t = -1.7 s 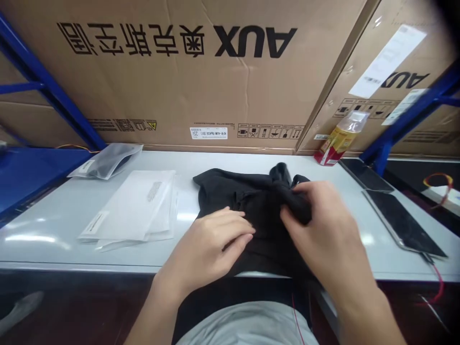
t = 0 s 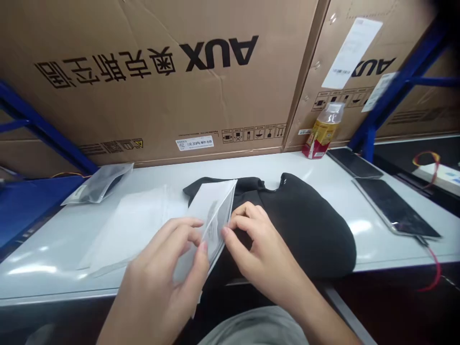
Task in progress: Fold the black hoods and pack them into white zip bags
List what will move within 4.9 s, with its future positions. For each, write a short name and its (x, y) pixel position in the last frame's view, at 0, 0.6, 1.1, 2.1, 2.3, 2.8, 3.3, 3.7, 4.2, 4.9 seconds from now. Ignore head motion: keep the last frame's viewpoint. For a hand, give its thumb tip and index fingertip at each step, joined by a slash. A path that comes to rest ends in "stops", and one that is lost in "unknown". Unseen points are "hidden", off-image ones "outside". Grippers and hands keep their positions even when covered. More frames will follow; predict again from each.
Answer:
black fabric hood: (248, 199) (248, 199) (238, 219) (265, 225) (234, 237) (221, 250) (224, 256) (226, 260) (246, 263) (245, 253)
white zip bag: (208, 225) (197, 256) (177, 264) (199, 263) (200, 261) (194, 257) (197, 245) (200, 230) (221, 224) (225, 219)
left hand: (201, 245)/(202, 248) (182, 240)/(172, 271) (185, 231)/(167, 263) (218, 219)/(204, 248) (209, 210)/(204, 241) (218, 219)/(199, 247) (223, 213)/(216, 240) (207, 260)/(220, 224) (231, 267)/(238, 223) (221, 246)/(239, 222)
right hand: (224, 231)/(228, 247) (236, 224)/(249, 243) (232, 214)/(257, 202) (252, 203)/(252, 185) (234, 230)/(248, 194) (227, 254)/(216, 239) (213, 254)/(206, 253) (254, 262)/(230, 238) (283, 253)/(242, 225) (261, 231)/(237, 222)

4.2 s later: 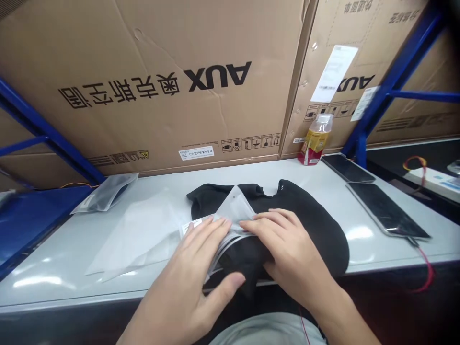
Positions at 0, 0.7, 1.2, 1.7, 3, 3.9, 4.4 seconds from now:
white zip bag: (221, 228) (225, 224) (233, 229) (229, 238) (215, 238) (228, 236) (232, 237)
left hand: (231, 267)/(236, 226) (221, 248)/(238, 226) (216, 252)/(241, 222) (203, 273)/(232, 239) (179, 255)/(207, 254) (235, 243)/(234, 216) (223, 259)/(237, 241)
right hand: (278, 254)/(240, 229) (258, 234)/(236, 226) (265, 246)/(249, 224) (270, 244)/(247, 233) (254, 240)/(254, 245) (241, 238)/(232, 217) (268, 231)/(260, 214)

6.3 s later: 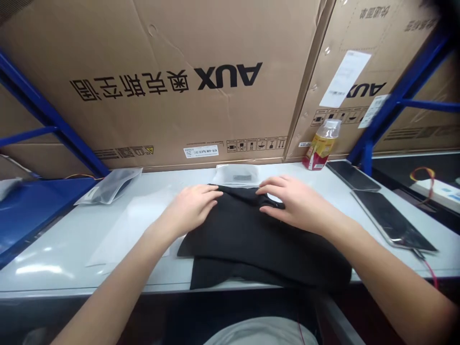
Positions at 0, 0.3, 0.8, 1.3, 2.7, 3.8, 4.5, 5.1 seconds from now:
black fabric hood: (264, 232) (256, 225) (254, 225) (257, 229) (257, 237) (262, 230) (271, 220) (254, 233)
left hand: (217, 205)/(224, 200) (213, 189)/(213, 184) (198, 194)/(203, 197) (176, 202)/(193, 201) (236, 260)/(251, 234) (260, 268)/(269, 250) (229, 252)/(243, 244) (248, 230)/(248, 208)
right hand: (266, 207)/(261, 199) (262, 185)/(256, 184) (273, 192)/(266, 192) (281, 226)/(267, 217) (303, 242)/(287, 229) (258, 234)/(251, 232) (287, 214)/(298, 212) (255, 218)/(244, 206)

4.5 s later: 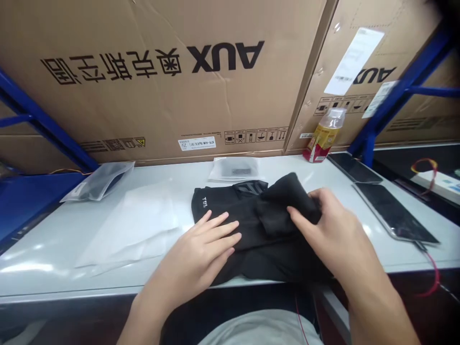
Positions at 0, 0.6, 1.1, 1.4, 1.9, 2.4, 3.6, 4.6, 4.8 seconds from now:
black fabric hood: (277, 216) (258, 231) (256, 230) (248, 224) (248, 224) (248, 224) (246, 222) (244, 234) (243, 238)
white zip bag: (126, 224) (126, 224) (126, 224) (126, 224) (173, 215) (219, 241) (183, 245) (208, 241) (210, 237)
left hand: (229, 249)/(244, 241) (249, 226)/(249, 203) (249, 234)/(249, 208) (190, 204)/(182, 188) (180, 222)/(182, 202) (222, 253)/(225, 269) (197, 232)/(179, 252) (232, 229)/(224, 252) (239, 235)/(233, 254)
right hand: (291, 209)/(303, 207) (258, 214)/(245, 200) (259, 230)/(251, 206) (261, 229)/(253, 206) (262, 233)/(251, 212) (247, 246)/(230, 246) (248, 215)/(262, 207) (254, 249)/(226, 240) (243, 240)/(225, 230)

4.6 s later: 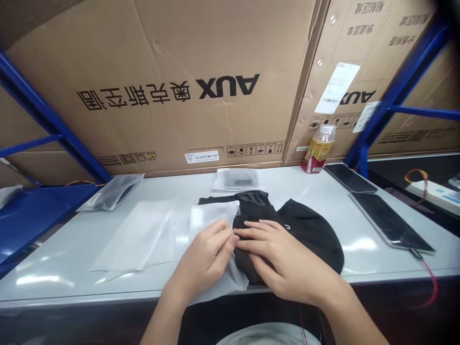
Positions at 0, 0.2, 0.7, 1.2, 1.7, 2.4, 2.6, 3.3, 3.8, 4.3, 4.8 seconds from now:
black fabric hood: (246, 240) (245, 244) (245, 247) (254, 248) (246, 248) (234, 246) (240, 243) (235, 246) (243, 239) (244, 241) (246, 242)
white zip bag: (214, 244) (216, 241) (216, 244) (219, 243) (217, 240) (212, 219) (222, 212) (225, 214) (227, 215) (230, 217) (237, 219)
left hand: (234, 235)/(227, 256) (241, 240)/(236, 259) (238, 261)/(234, 274) (245, 301)/(242, 228) (234, 284)/(241, 225) (209, 244)/(223, 222) (207, 232)/(229, 223) (207, 243)/(235, 222) (240, 247)/(244, 216) (226, 245)/(246, 226) (229, 231)/(241, 231)
right hand: (254, 253)/(229, 245) (244, 246)/(229, 237) (254, 257)/(233, 252) (278, 264)/(243, 236) (255, 257)/(238, 249) (267, 270)/(236, 232) (278, 249)/(242, 216) (261, 248)/(233, 227) (259, 227)/(240, 215) (263, 244)/(250, 231) (270, 230)/(265, 231)

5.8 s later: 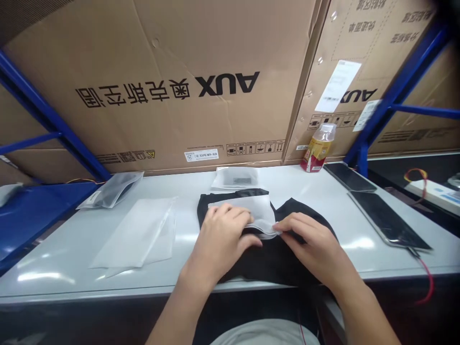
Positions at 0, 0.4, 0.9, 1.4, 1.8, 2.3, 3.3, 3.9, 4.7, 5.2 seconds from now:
white zip bag: (243, 218) (241, 221) (242, 221) (247, 220) (247, 221) (249, 223) (250, 231) (261, 236) (261, 208) (235, 170)
left hand: (249, 226)/(253, 225) (258, 229)/(266, 224) (270, 235)/(280, 235) (242, 228)/(250, 230) (229, 230)/(239, 230) (217, 233)/(227, 235) (245, 229)/(248, 209) (278, 262)/(270, 221) (245, 214)/(260, 204) (240, 181)/(247, 170)
right hand: (282, 232)/(277, 235) (282, 235)/(279, 235) (286, 239)/(293, 249) (291, 239)/(300, 250) (291, 236)/(302, 249) (295, 239)/(306, 252) (252, 228)/(252, 208) (290, 222)/(284, 206) (295, 227)/(289, 209) (294, 230)/(286, 212)

